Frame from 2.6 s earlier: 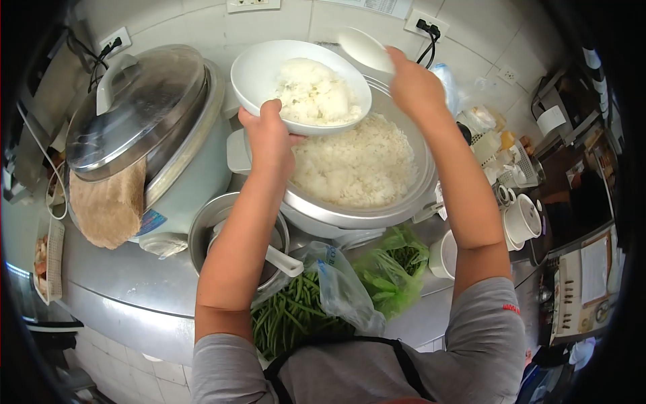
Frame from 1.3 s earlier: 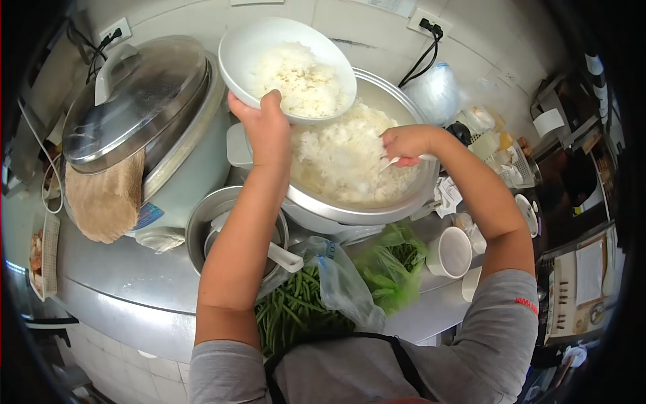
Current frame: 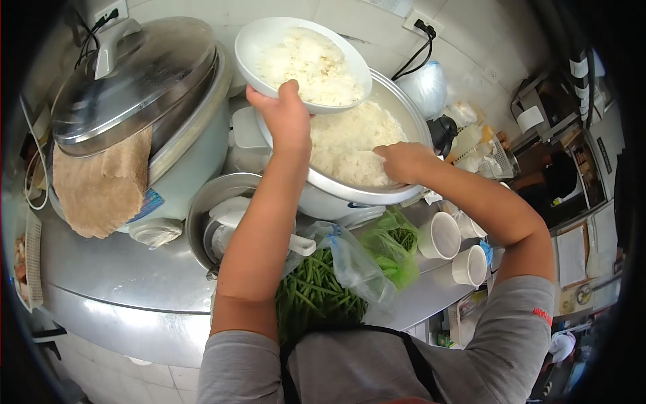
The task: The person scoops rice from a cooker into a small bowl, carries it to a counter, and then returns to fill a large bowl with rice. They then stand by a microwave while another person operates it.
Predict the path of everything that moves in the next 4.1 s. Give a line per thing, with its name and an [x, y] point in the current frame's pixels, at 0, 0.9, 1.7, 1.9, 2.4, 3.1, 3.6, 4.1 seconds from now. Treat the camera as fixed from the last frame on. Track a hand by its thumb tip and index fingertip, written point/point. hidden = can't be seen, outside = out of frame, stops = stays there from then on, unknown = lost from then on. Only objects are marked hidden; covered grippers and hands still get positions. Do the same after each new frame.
white bowl: [303, 65] [294, 54] [311, 67] [307, 66] [307, 64] [309, 63] [302, 58] [322, 61]
white rice paddle: [371, 157] [408, 117] [379, 74] [366, 63] [381, 103] [362, 150] [413, 67] [413, 39]
left hand: [293, 81]/[259, 81] [287, 80]/[245, 77] [296, 83]/[265, 75] [293, 83]/[261, 76] [295, 81]/[264, 75] [290, 80]/[263, 73] [291, 82]/[254, 75] [288, 82]/[274, 72]
right hand: [392, 165]/[380, 156] [427, 125]/[406, 121] [392, 88]/[391, 84] [381, 79]/[378, 80] [325, 89]/[318, 75] [366, 157]/[355, 142] [422, 75]/[429, 84] [432, 50]/[426, 39]

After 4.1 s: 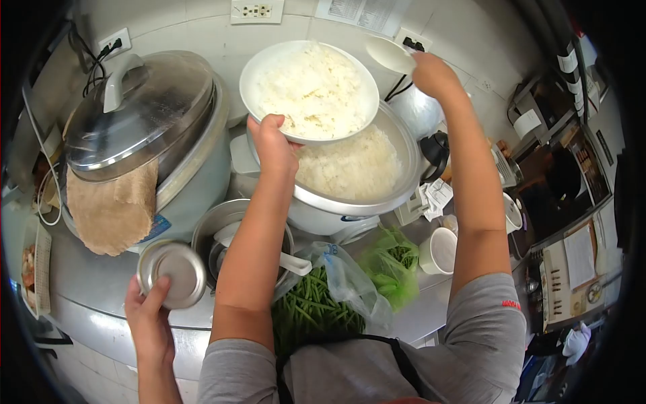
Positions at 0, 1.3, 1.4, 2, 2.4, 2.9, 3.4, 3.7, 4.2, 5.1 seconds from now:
white bowl: [309, 92] [299, 89] [297, 86] [295, 111] [290, 120] [302, 99] [298, 95] [292, 98] [296, 95] [289, 99]
white rice paddle: [398, 60] [349, 168] [358, 165] [319, 72] [397, 85] [375, 132] [405, 131] [389, 144] [340, 164] [320, 66]
left hand: [278, 115]/[266, 104] [274, 115]/[256, 103] [272, 113]/[250, 101] [263, 143]/[245, 121] [259, 155]/[243, 131] [274, 125]/[257, 111] [276, 116]/[264, 106] [277, 117]/[263, 106] [278, 118]/[259, 106] [281, 119]/[260, 107]
right hand: [416, 69]/[410, 59] [364, 175]/[360, 177] [374, 169]/[370, 171] [350, 95]/[345, 72] [415, 96]/[405, 83] [394, 134]/[384, 123] [368, 128]/[358, 118] [349, 148]/[335, 135] [345, 178]/[333, 174] [346, 103]/[331, 70]

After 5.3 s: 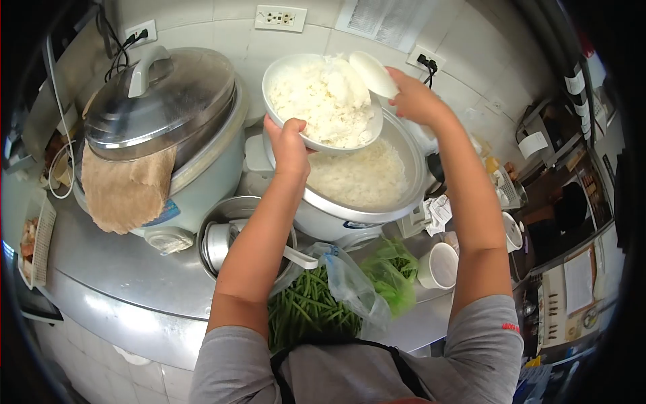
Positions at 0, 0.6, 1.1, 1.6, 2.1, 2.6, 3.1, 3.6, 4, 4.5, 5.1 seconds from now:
white bowl: [322, 103] [265, 138] [100, 292] [62, 282] [47, 244] [83, 270] [96, 255] [101, 252] stops
white rice paddle: [378, 79] [434, 106] [271, 242] stops
steel rice cooker lid with handle: [159, 102] [159, 102] [159, 102] [159, 102] [159, 102] [159, 102] [159, 102] [165, 100] [177, 60] [354, 152] [349, 145]
left hand: [300, 122]/[282, 108] [195, 196]/[214, 150] [82, 361]/[76, 322] unknown
right hand: [398, 96]/[381, 66] [478, 146]/[459, 94] [196, 237]/[190, 205] [84, 319]/[79, 285] [51, 297]/[53, 258] [90, 298]/[97, 282] [105, 271]/[111, 266] [257, 342]/[247, 311] [426, 322]/[428, 317] [411, 320]/[416, 315] [414, 313]/[420, 308]

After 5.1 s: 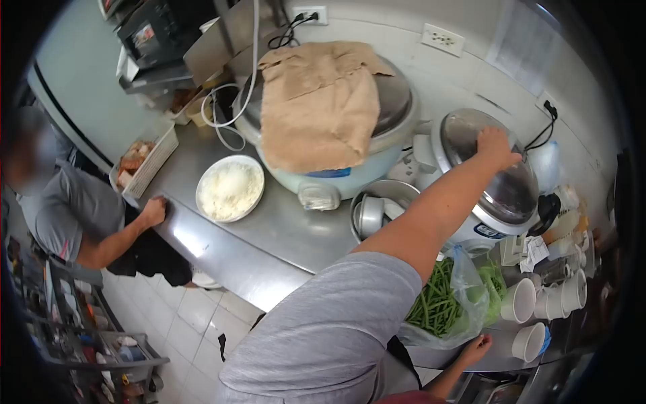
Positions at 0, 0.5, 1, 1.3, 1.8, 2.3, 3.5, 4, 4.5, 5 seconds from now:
left hand: [518, 155]/[501, 134] [190, 202]/[192, 192] [139, 197]/[139, 184] [140, 211]/[135, 193] [120, 237]/[129, 233] [186, 348]/[181, 349] [188, 289]/[186, 291] [201, 278]/[199, 278] [189, 301]/[186, 302] [192, 285]/[191, 284]
right hand: [484, 336]/[490, 334] [458, 333]/[457, 285] [152, 181]/[149, 184] [146, 180]/[137, 189] [126, 228]/[129, 220] [56, 268]/[40, 213] [327, 301]/[329, 298] [417, 381]/[430, 368] [389, 336]/[388, 324] [373, 345]/[373, 331]

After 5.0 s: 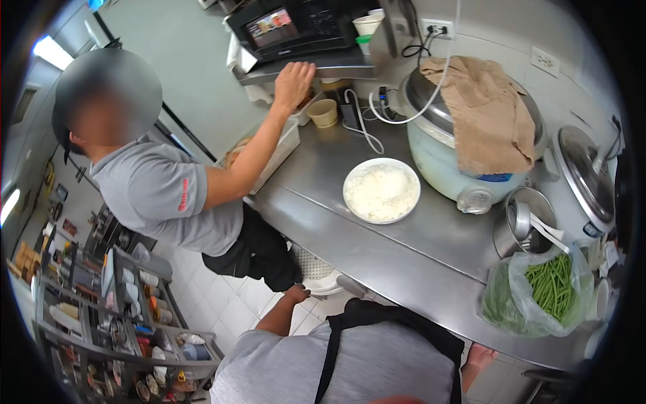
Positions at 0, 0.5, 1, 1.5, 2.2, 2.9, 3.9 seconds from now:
left hand: [308, 291]/[305, 290] [318, 295]/[312, 290] [307, 254]/[297, 243] [385, 276]/[382, 250] [315, 290]/[304, 280] [285, 300]/[266, 289] [223, 224]/[207, 217]
right hand: [499, 344]/[499, 331] [512, 344]/[509, 332] [490, 352]/[484, 351] [456, 371]/[462, 366] [438, 239]/[424, 249] [404, 207]/[404, 211] [404, 207]/[404, 211]

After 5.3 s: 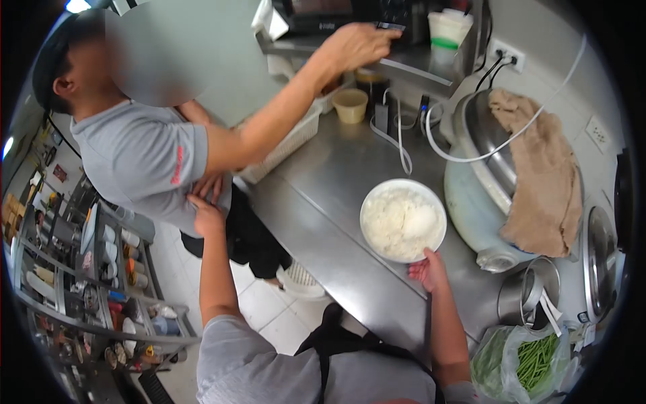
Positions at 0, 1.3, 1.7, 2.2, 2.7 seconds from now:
white bowl: [404, 220] [404, 228] [402, 222] [399, 218] [363, 203]
left hand: [215, 207]/[185, 195] [226, 214]/[226, 180] [267, 143]/[275, 102] [282, 134]/[287, 105] [232, 41]/[195, 32]
right hand: [426, 249]/[424, 250] [425, 250]/[425, 249] [423, 253]/[426, 247] [419, 254]/[424, 243] [400, 255]/[407, 238]

